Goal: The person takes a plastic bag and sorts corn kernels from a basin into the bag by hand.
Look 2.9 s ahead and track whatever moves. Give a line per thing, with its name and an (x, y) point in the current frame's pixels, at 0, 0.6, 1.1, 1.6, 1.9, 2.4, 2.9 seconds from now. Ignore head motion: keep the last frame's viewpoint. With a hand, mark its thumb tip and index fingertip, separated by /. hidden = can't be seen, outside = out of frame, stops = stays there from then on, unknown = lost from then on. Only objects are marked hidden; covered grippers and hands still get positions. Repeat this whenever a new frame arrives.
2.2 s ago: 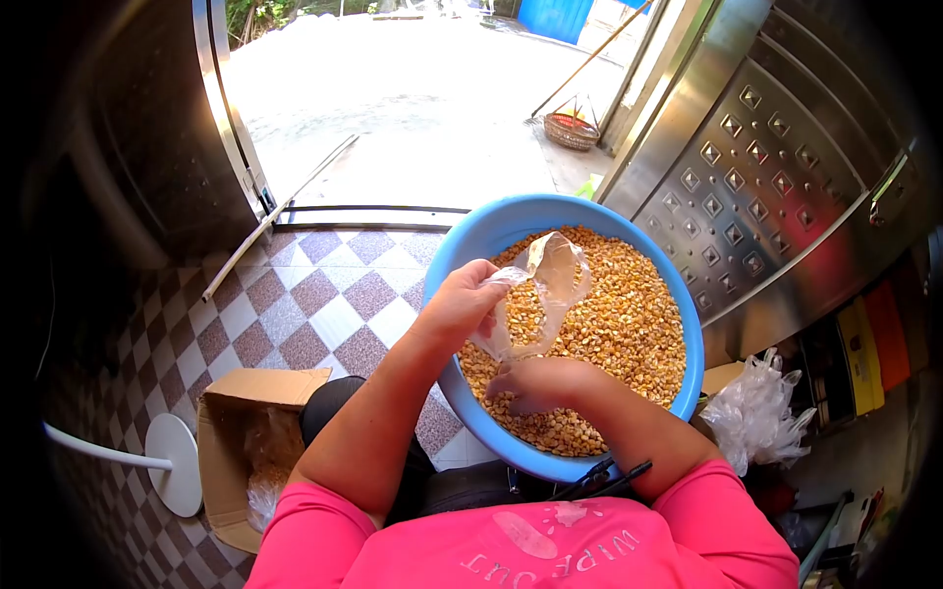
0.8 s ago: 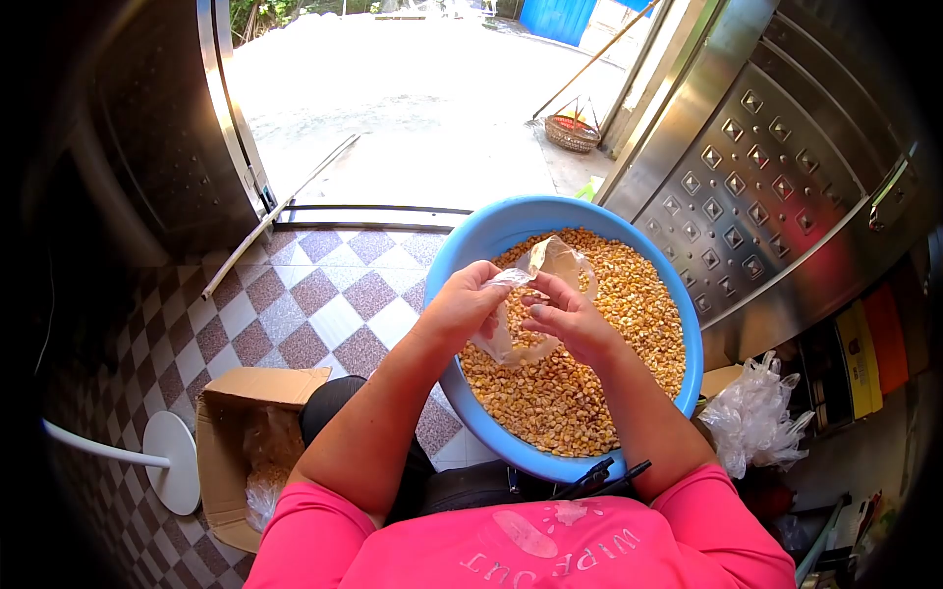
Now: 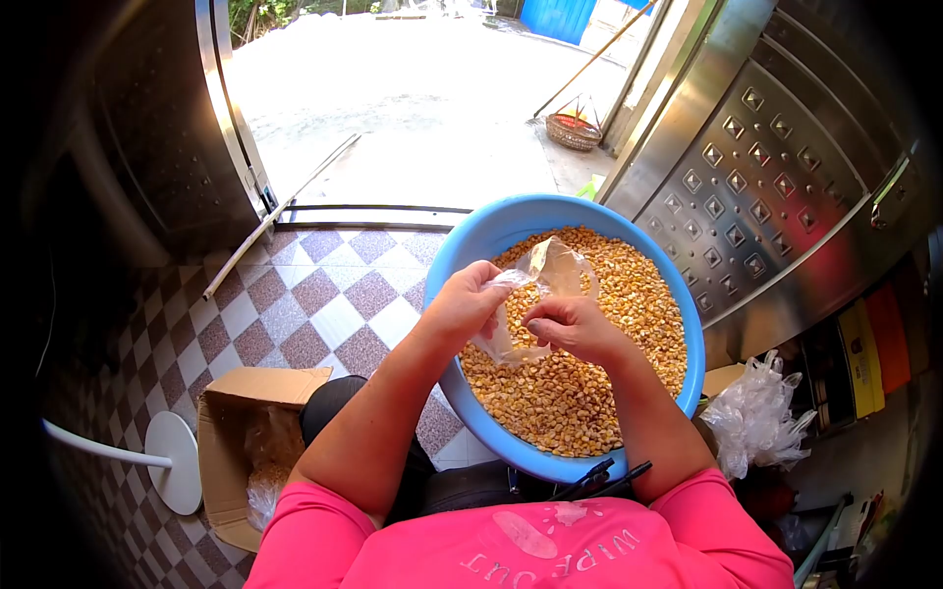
left hand: (512, 284)/(510, 289) (450, 406)/(458, 391) outside unknown

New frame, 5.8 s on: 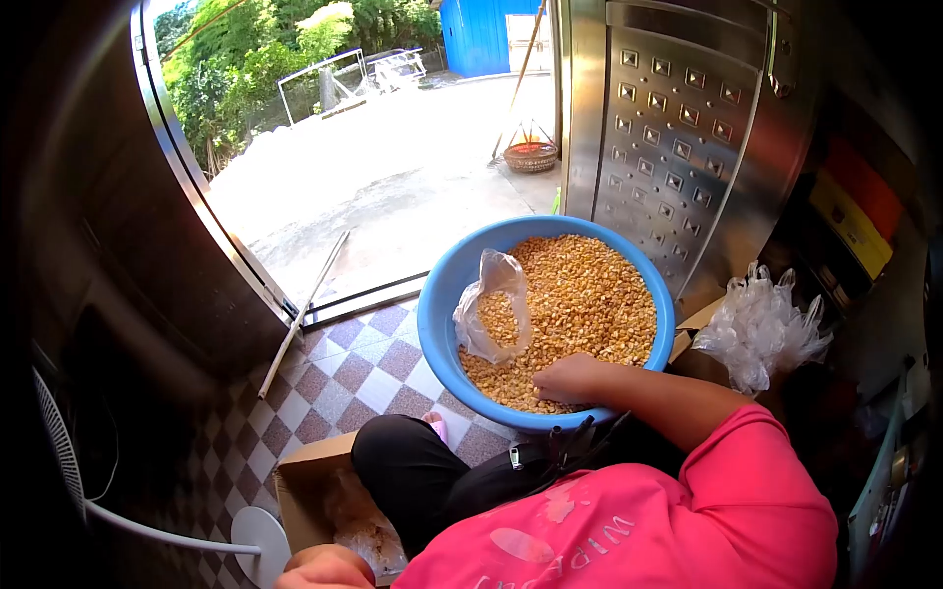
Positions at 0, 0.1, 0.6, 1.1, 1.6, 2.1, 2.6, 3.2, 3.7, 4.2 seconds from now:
clear plastic bag: (494, 308) (494, 308) (499, 305) (495, 299) (472, 303) (489, 301) (483, 292) (481, 292) stops
left hand: outside (410, 507)/(382, 476) (480, 297)/(464, 299) (477, 309)/(460, 304) (436, 285)/(442, 291) stops
right hand: (545, 396)/(550, 389) (540, 394)/(548, 387) (538, 353)/(544, 365) (495, 292)/(488, 298) (480, 282)/(470, 284) (519, 283)/(514, 251) (514, 392)/(524, 382) (497, 348)/(499, 361) (482, 276)/(473, 272) (492, 314)/(481, 317)

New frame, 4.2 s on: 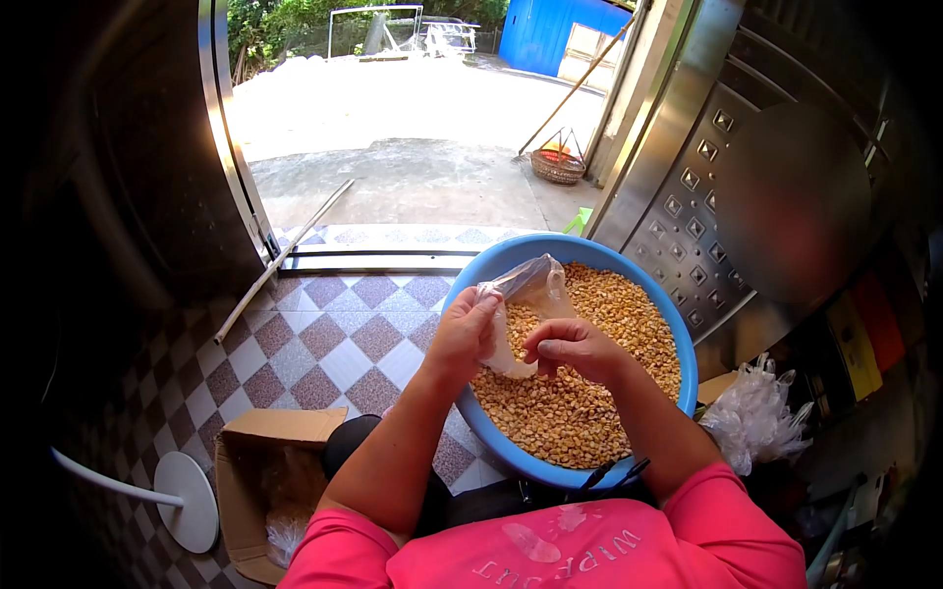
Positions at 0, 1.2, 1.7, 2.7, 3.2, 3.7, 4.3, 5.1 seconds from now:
right hand: (544, 348)/(528, 346) (548, 318)/(532, 313) (542, 302)/(528, 288) (532, 430)/(522, 427) (549, 336)/(532, 322) (548, 334)/(538, 308) (529, 435)/(517, 429) (549, 330)/(537, 306)

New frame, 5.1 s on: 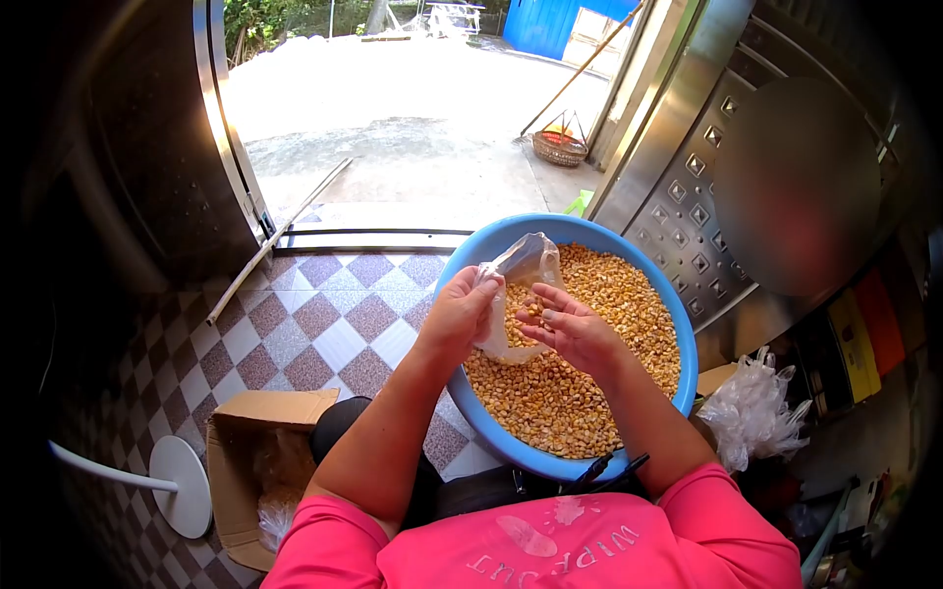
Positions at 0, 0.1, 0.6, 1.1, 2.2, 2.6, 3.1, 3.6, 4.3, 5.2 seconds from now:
right hand: (546, 313)/(534, 287) (543, 317)/(537, 284) (512, 404)/(493, 393) (519, 425)/(510, 419) (544, 311)/(534, 283) (517, 404)/(498, 397) (516, 419)/(501, 414) (531, 375)/(520, 378) (544, 316)/(529, 286) (514, 422)/(503, 408)

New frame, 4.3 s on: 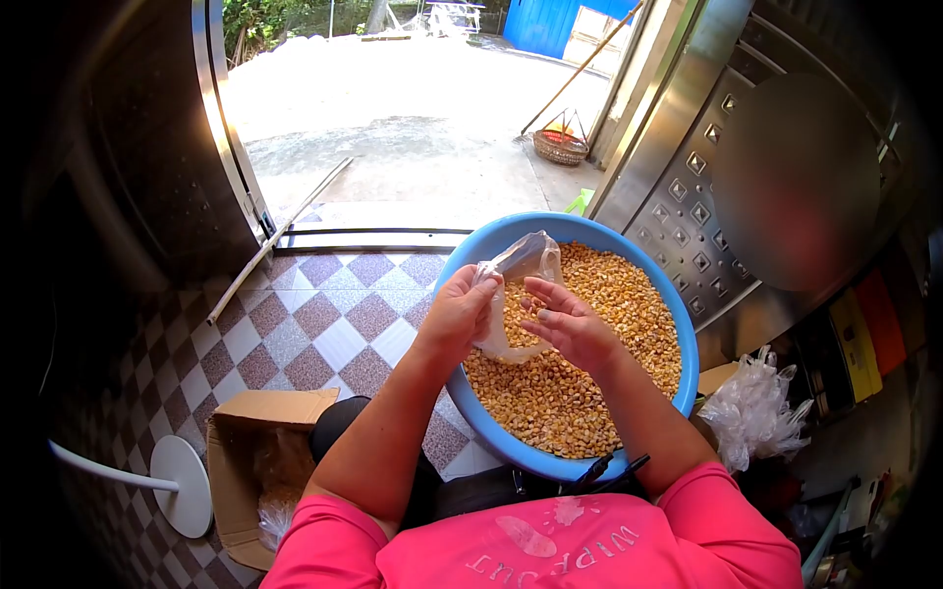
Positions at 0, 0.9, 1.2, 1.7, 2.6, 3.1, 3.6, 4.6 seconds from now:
right hand: (543, 315)/(529, 285) (513, 422)/(503, 408) (520, 424)/(510, 418) (542, 325)/(528, 322) (537, 379)/(515, 374) (522, 425)/(511, 418) (531, 368)/(519, 367) (536, 355)/(513, 345)

